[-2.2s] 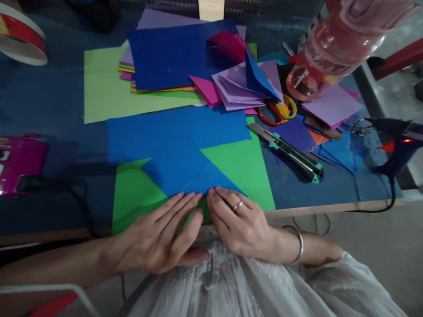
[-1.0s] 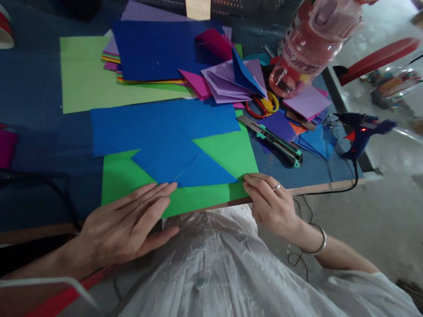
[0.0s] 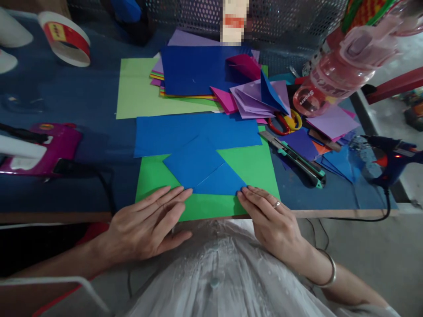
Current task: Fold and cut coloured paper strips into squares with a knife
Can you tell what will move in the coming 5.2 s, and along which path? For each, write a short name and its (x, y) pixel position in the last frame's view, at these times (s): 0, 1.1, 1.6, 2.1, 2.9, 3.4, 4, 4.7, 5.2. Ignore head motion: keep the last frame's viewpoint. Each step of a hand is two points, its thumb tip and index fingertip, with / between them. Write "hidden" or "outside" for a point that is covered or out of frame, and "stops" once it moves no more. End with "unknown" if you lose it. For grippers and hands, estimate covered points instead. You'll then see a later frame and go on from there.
folded blue paper: (202, 169) (201, 173) (201, 173) (198, 190) (223, 206) (223, 193) (224, 177) (223, 171) (220, 173)
left hand: (186, 225)/(192, 209) (193, 180)/(179, 150) (202, 166)/(191, 134) (202, 162)/(202, 142) (204, 199)/(219, 192) (200, 196)/(211, 195) (203, 183)/(191, 188) (202, 176)/(204, 168) (197, 183)/(193, 177)
right hand: (255, 208)/(238, 196) (229, 188)/(228, 161) (227, 188)/(223, 160) (225, 190)/(221, 159) (248, 187)/(234, 195) (244, 197)/(231, 195) (235, 186)/(253, 196) (235, 173)/(242, 145) (233, 176)/(241, 146)

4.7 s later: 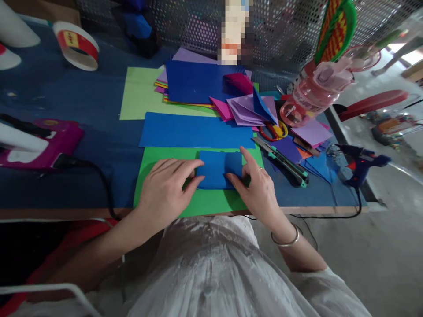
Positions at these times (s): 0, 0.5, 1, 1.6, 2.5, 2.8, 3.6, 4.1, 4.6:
folded blue paper: (220, 170) (217, 171) (220, 179) (217, 173) stops
left hand: (201, 174)/(203, 167) (197, 179)/(194, 175) (195, 189)/(192, 183) (198, 186)/(200, 190) (194, 188)/(202, 187) (198, 201)/(214, 193) (215, 203)/(217, 191) (220, 209)/(218, 193) (220, 211)/(217, 191)
right hand: (231, 173)/(237, 147) (229, 175)/(236, 148) (229, 187)/(253, 198) (228, 180)/(246, 191) (227, 180)/(237, 188) (226, 181)/(236, 187) (227, 180)/(233, 179) (217, 184)/(241, 151) (232, 183)/(247, 154)

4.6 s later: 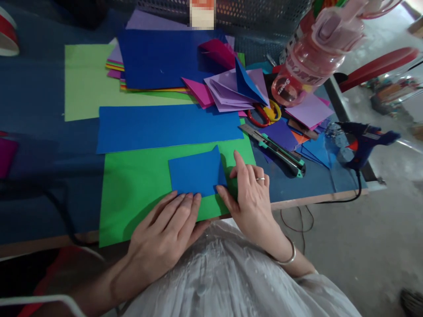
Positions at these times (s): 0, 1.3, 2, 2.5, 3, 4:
left hand: (207, 217)/(200, 197) (204, 218)/(196, 199) (190, 221)/(183, 207) (186, 217)/(182, 206) (187, 215)/(181, 206) (195, 219)/(191, 207)
right hand: (218, 185)/(233, 150) (230, 205)/(209, 197) (218, 211)/(202, 199) (199, 216)/(188, 204) (234, 205)/(216, 194) (217, 213)/(199, 200)

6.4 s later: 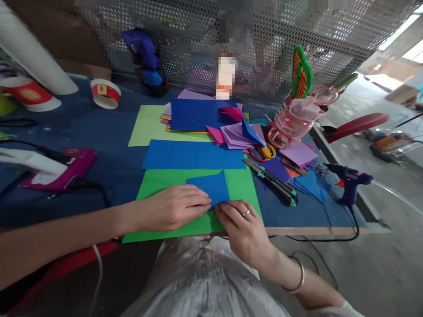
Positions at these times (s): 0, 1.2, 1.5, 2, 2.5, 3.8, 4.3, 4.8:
folded blue paper: (211, 188) (211, 191) (211, 194) (211, 197) (205, 188) (209, 196) stops
black and teal utility knife: (274, 182) (268, 178) (268, 177) (262, 187) (257, 196) (260, 198) (259, 205) (258, 204)
left hand: (201, 211)/(211, 211) (211, 193)/(211, 169) (212, 196)/(214, 170) (210, 199)/(212, 180) (203, 190)/(205, 169) (212, 200)/(229, 189) unknown
right hand: (229, 219)/(214, 210) (272, 188)/(268, 174) (270, 185)/(272, 172) (264, 195)/(261, 178) (260, 202)/(249, 188) (269, 207)/(244, 194) (273, 211)/(244, 196) (269, 212)/(242, 196)

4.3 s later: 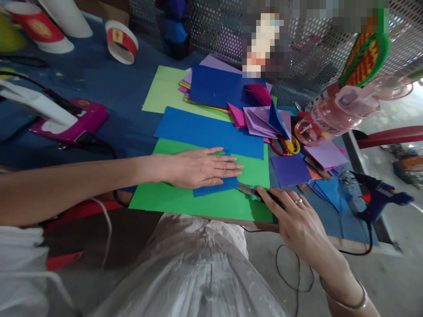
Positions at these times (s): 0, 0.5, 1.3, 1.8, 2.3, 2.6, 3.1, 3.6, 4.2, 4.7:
black and teal utility knife: (268, 198) (268, 197) (262, 198) (260, 197) (256, 199) (253, 197) (253, 202) (250, 198) (245, 201) (243, 203)
right hand: (284, 208)/(258, 186) (281, 208)/(256, 186) (280, 208)/(254, 190) (276, 208)/(250, 189) (273, 208)/(248, 191) (273, 208)/(246, 190) (272, 210)/(244, 192) (269, 209)/(241, 192) (266, 210)/(236, 193) (267, 213)/(235, 194)

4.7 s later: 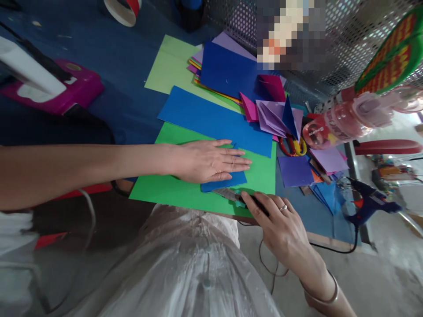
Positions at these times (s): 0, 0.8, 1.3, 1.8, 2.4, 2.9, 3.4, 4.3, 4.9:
folded blue paper: (225, 179) (223, 180) (223, 179) (223, 179) (199, 186) (206, 168) (209, 177) (213, 175) (210, 174)
black and teal utility knife: (248, 201) (250, 201) (246, 205) (245, 206) (248, 204) (274, 209) (249, 247) (246, 254) (244, 254)
left hand: (231, 178)/(250, 172) (228, 188)/(245, 178) (228, 187)/(246, 178) (227, 186)/(246, 176) (217, 171)/(224, 164) (221, 147)/(220, 142) (201, 196)/(227, 159) (207, 191)/(223, 173) (186, 198)/(224, 180)
right hand: (270, 213)/(241, 192) (267, 210)/(241, 192) (267, 215)/(240, 198) (266, 216)/(240, 198) (265, 216)/(240, 196) (280, 231)/(279, 201) (255, 254)/(233, 230) (250, 260)/(234, 260) (249, 261)/(231, 261)

